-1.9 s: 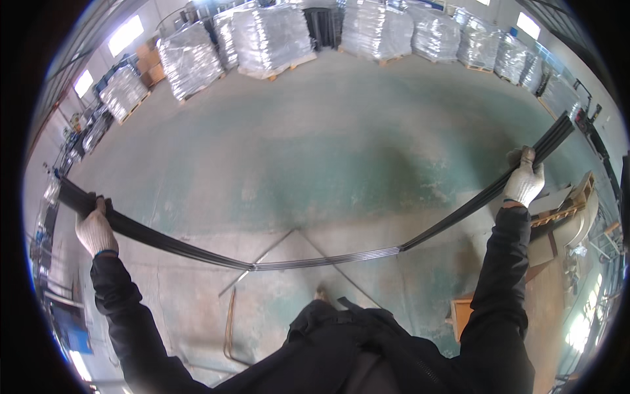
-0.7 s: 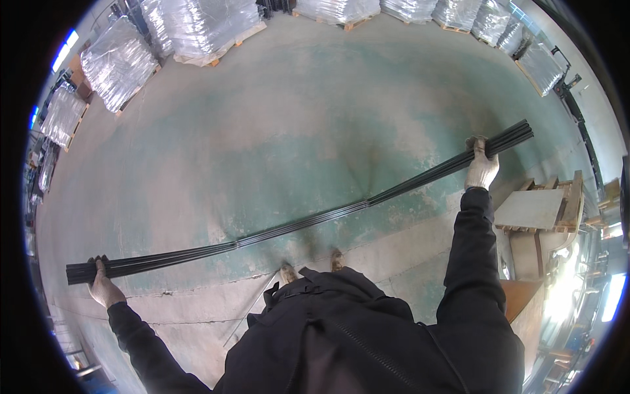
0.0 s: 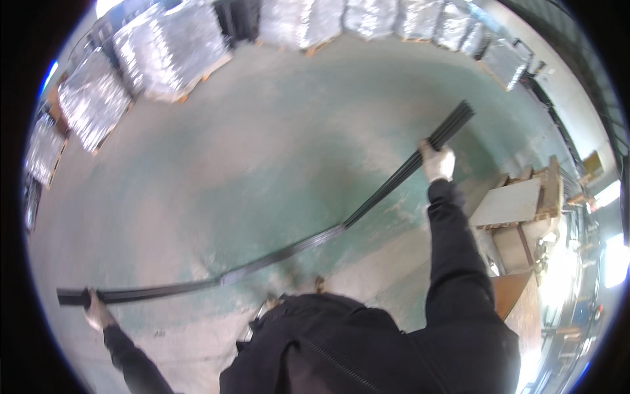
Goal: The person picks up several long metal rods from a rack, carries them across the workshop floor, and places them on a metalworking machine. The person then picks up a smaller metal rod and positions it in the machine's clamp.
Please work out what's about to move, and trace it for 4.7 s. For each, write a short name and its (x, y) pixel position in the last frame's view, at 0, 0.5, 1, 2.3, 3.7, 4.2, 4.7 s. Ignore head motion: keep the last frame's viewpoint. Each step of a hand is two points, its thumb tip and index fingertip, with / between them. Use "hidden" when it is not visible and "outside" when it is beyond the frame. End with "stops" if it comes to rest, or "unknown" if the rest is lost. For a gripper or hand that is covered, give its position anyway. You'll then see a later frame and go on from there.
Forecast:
bundle of bent black metal rods: (283, 253) (302, 244) (293, 225) (266, 202) (261, 209) (288, 215) (290, 203)
left hand: (89, 287)/(86, 287) (86, 283)/(86, 284) (85, 292)/(86, 295) (87, 305)/(89, 309) (90, 307)/(90, 307) unknown
right hand: (422, 141)/(426, 145) (418, 141)/(419, 144) (420, 144)/(422, 147) (424, 145)/(424, 146) (423, 145)/(423, 146) (421, 134)/(421, 134) (427, 111)/(430, 116)

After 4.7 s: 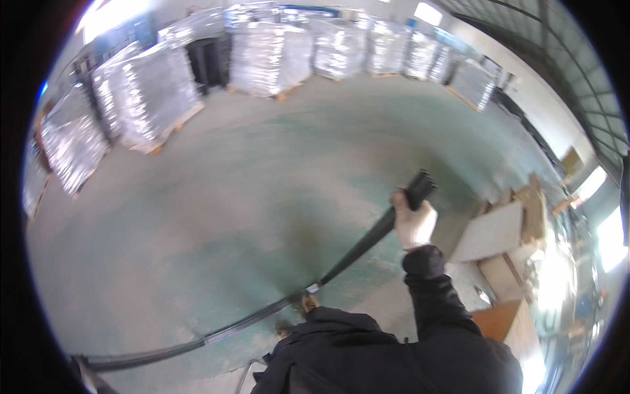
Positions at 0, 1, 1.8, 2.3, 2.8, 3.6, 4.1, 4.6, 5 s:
bundle of bent black metal rods: (260, 315) (186, 360) (219, 337) (193, 345) (189, 340) (221, 377) outside outside hidden
left hand: (72, 346)/(75, 349) (78, 352)/(76, 352) (81, 354)/(77, 354) (79, 354)/(75, 353) (81, 355)/(79, 356) (248, 290)/(220, 273) (222, 364)/(212, 364) unknown

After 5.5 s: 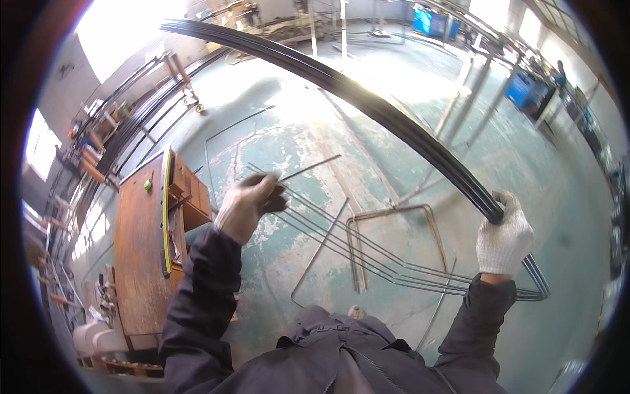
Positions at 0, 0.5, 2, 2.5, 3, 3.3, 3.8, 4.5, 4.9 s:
bundle of bent black metal rods: (468, 187) (394, 66) (317, 29) (305, 22) (342, 14) (364, 5) (390, 1) (410, 3) (399, 6)
left hand: (268, 180)/(279, 183) (213, 205)/(216, 207) (216, 25)/(223, 24) (219, 14)/(221, 12) (256, 1)/(255, 2) outside outside outside outside
right hand: (498, 213)/(498, 196) (366, 46)/(364, 44) (256, 8)/(256, 8) (264, 5)/(264, 5) outside outside outside outside outside

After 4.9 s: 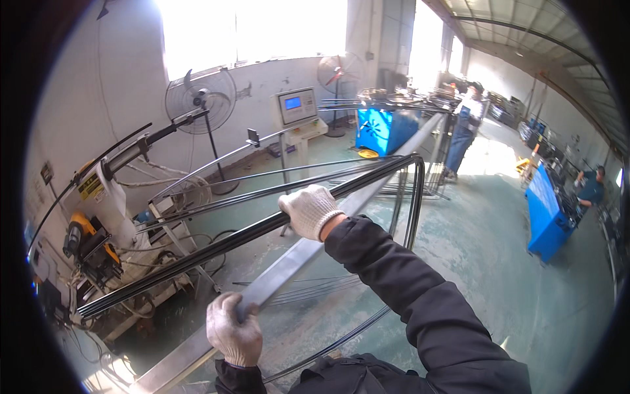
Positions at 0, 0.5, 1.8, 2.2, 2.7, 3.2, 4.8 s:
bundle of bent black metal rods: (369, 177) (325, 198) (304, 143) stops
left hand: (251, 310)/(238, 301) (225, 299)/(217, 294) (284, 227)/(283, 231) (322, 282)/(315, 279) outside outside unknown
right hand: (291, 211)/(291, 210) (340, 181)/(322, 168) (411, 137)/(411, 136) (371, 159)/(375, 160) (254, 326)/(245, 313) outside (110, 354)/(113, 353)

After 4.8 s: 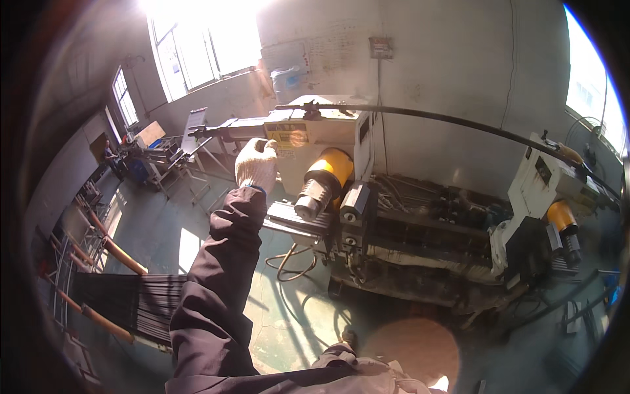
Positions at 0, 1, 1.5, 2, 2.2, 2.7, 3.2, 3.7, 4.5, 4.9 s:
small L-shaped metal hex key: hidden (260, 124) (409, 206) (560, 352) hidden hidden hidden hidden hidden hidden
left hand: (270, 146)/(267, 151) (255, 124)/(256, 125) (377, 185)/(382, 196) (546, 342)/(541, 348) (564, 339)/(560, 344) unknown
right hand: (425, 371)/(427, 369) (430, 346)/(431, 348) (464, 306)/(463, 298) (579, 347)/(575, 340) unknown

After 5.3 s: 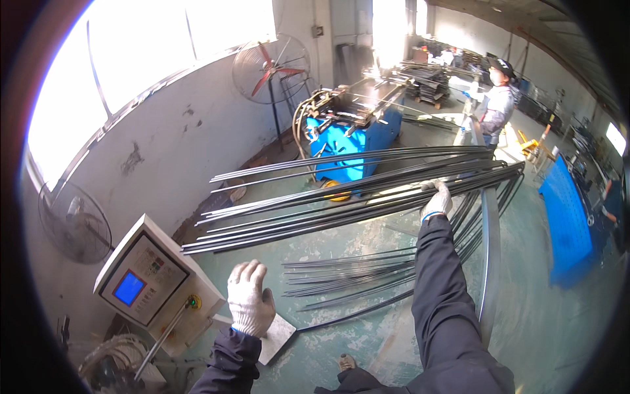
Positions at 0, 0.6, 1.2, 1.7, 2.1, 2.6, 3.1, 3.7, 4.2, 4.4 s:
bundle of bent black metal rods: (404, 202) (376, 198) (311, 221) (311, 221) (311, 221) (311, 221) (311, 221) hidden hidden hidden
second bundle of bent black metal rods: (394, 195) (363, 192) (308, 203) (308, 203) (308, 203) (308, 203) (308, 203) hidden hidden hidden
small L-shaped metal hex key: hidden hidden hidden hidden (127, 358) hidden hidden hidden (145, 375) (148, 376)
left hand: (265, 295)/(264, 271) (246, 372)/(239, 364) outside outside (125, 380)/(133, 382) (137, 391)/(133, 381) (136, 393)/(130, 379) stops
right hand: (436, 181)/(435, 182) (406, 181)/(402, 190) (381, 241)/(380, 247) (164, 378)/(163, 374) (131, 360)/(127, 356) (130, 366)/(132, 365) (140, 376)/(146, 377) (145, 380)/(149, 378) (146, 370)/(149, 368) (150, 372)/(152, 370)

